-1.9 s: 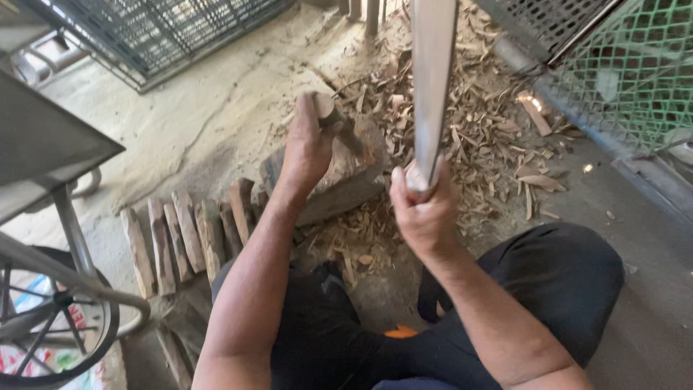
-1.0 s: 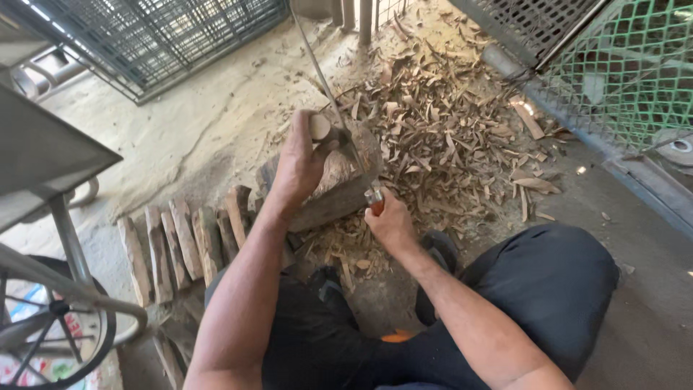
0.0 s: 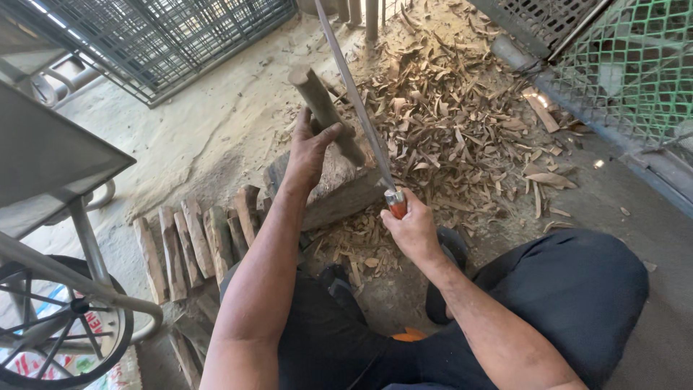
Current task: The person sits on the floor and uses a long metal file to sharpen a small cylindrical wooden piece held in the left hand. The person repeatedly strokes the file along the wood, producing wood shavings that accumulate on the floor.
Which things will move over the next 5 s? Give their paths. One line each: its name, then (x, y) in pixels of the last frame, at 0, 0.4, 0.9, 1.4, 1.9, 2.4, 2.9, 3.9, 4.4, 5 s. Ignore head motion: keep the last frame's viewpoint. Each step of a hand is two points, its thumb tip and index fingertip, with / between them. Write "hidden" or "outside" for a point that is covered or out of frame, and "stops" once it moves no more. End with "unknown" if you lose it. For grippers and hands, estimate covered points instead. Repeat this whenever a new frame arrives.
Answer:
long metal blade with orange handle: (361, 108) (350, 129) (382, 142) (415, 107) (377, 115) (363, 112) (346, 118) (374, 117) (376, 114) (346, 132)
cylindrical wooden stick with bark: (328, 117) (326, 121) (330, 128) (338, 126) (326, 130) (327, 133) (327, 132) (328, 130) (332, 130) (323, 143)
left hand: (340, 126)/(327, 100) (322, 115)/(297, 86) (327, 117)/(307, 96) (335, 117)/(318, 98) (322, 119)/(302, 89) (316, 124)/(298, 96) (320, 130)/(301, 100) (320, 121)/(298, 100) (323, 124)/(307, 103) (327, 131)/(343, 139)
right hand: (382, 212)/(390, 197) (376, 216)/(385, 202) (382, 202)/(385, 191) (396, 190)/(405, 194) (389, 193)/(397, 186) (389, 203)/(395, 198) (384, 208)/(391, 195) (381, 197)/(390, 195) (382, 195)/(390, 194) (380, 213)/(383, 197)

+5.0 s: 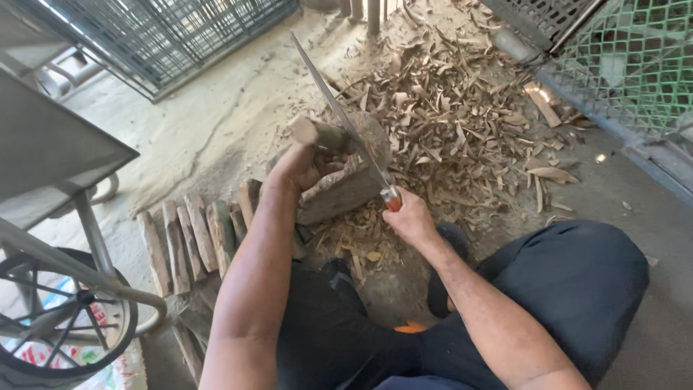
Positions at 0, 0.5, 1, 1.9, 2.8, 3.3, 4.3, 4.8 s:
long metal blade with orange handle: (349, 126) (378, 98) (343, 121) (357, 113) (367, 130) (359, 132) (375, 108) (366, 107)
cylindrical wooden stick with bark: (326, 136) (326, 114) (322, 121) (335, 128) (336, 126) (330, 127) stops
left hand: (330, 125)/(345, 133) (341, 131)/(329, 100) (325, 120)/(299, 94) (331, 127)/(320, 104) (336, 128)/(328, 105) (335, 127)/(320, 101) (321, 119)/(299, 97) (323, 120)/(297, 94)

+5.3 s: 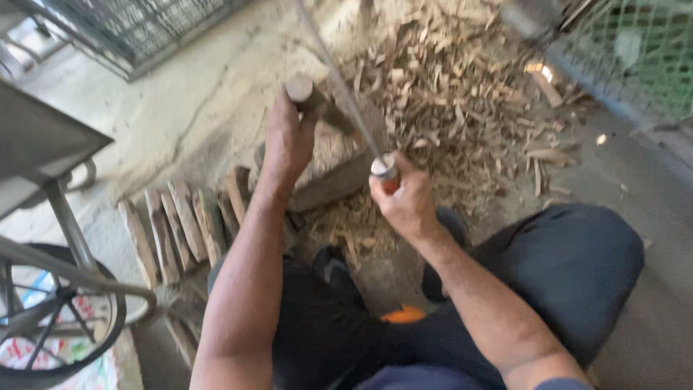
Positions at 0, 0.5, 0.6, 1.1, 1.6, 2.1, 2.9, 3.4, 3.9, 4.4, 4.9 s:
long metal blade with orange handle: (341, 89) (355, 85) (362, 82) (331, 95) (331, 98) (348, 94) (329, 97) (330, 101) (324, 93) (338, 97) (352, 86)
cylindrical wooden stick with bark: (322, 108) (319, 110) (318, 111) (317, 107) (317, 108) (322, 110) (314, 104) (308, 103) (310, 105) (326, 104) (323, 102)
left hand: (320, 105)/(301, 86) (316, 110)/(307, 88) (319, 108)/(299, 85) (314, 108)/(294, 80) (318, 109)/(296, 77) (319, 108)/(298, 78) (310, 96)/(295, 86) (305, 99)/(267, 79) (307, 101)/(279, 82) (262, 83)/(301, 87) (309, 96)/(311, 80)
right hand: (374, 180)/(380, 169) (377, 179)/(384, 169) (376, 176)/(385, 174) (368, 187)/(375, 174) (370, 193)/(375, 181) (374, 189)/(377, 177) (364, 191)/(367, 178) (363, 188)/(365, 179) (367, 188)/(373, 186) (372, 194)/(377, 182) (386, 190)/(389, 173)

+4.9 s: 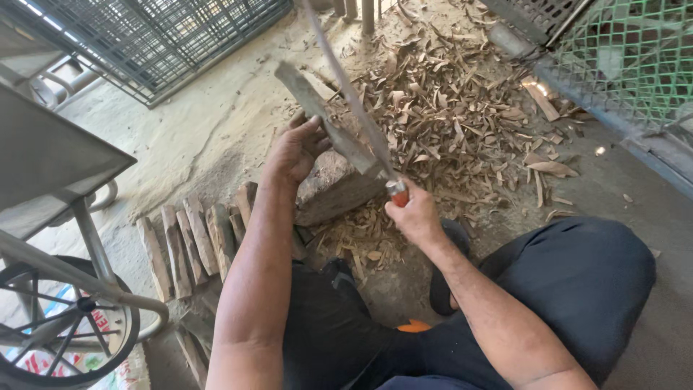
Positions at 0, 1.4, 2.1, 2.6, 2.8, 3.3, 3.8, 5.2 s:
long metal blade with orange handle: (355, 106) (340, 121) (353, 120) (338, 129) (378, 114) (345, 121) (343, 121) (334, 117)
left hand: (315, 117)/(317, 102) (313, 113)/(288, 90) (312, 114)/(285, 92) (303, 118)/(281, 97) (303, 111)/(272, 85) (313, 119)/(295, 95) (312, 115)/(295, 98) (320, 122)/(308, 104)
right hand: (389, 203)/(392, 186) (377, 203)/(382, 183) (384, 199)/(392, 195) (386, 204)/(390, 192) (391, 199)/(396, 193) (375, 203)/(387, 191) (377, 200)/(385, 190) (374, 204)/(378, 191)

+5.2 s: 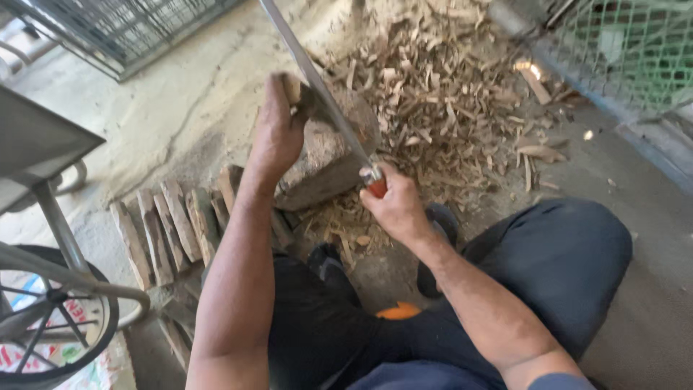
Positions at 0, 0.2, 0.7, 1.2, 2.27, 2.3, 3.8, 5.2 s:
long metal blade with orange handle: (323, 95) (365, 90) (374, 100) (362, 91) (344, 96) (328, 103) (334, 104) (344, 100)
left hand: (307, 101)/(295, 80) (312, 105)/(301, 83) (311, 102)/(303, 83) (305, 103)/(291, 85) (313, 113)/(301, 88) (315, 114)/(302, 89) (315, 110)/(297, 87) (308, 103)/(289, 86)
right hand: (364, 188)/(369, 176) (369, 182)/(380, 182) (371, 183)/(384, 183) (367, 176)/(378, 176) (365, 182)/(374, 175) (362, 184)/(371, 174) (364, 195)/(373, 188) (373, 188)/(379, 174)

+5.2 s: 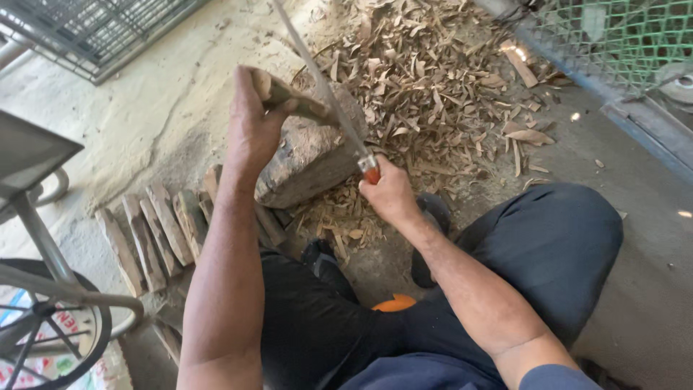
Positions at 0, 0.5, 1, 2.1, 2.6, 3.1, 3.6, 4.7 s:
long metal blade with orange handle: (328, 93) (320, 95) (311, 92) (347, 75) (325, 86) (308, 94) (313, 95) (322, 94)
left hand: (291, 97)/(269, 81) (289, 93)/(269, 80) (288, 96)/(268, 82) (303, 102)/(291, 72) (295, 91)/(270, 59) (282, 93)/(263, 64) (285, 96)/(267, 71) (288, 93)/(263, 71)

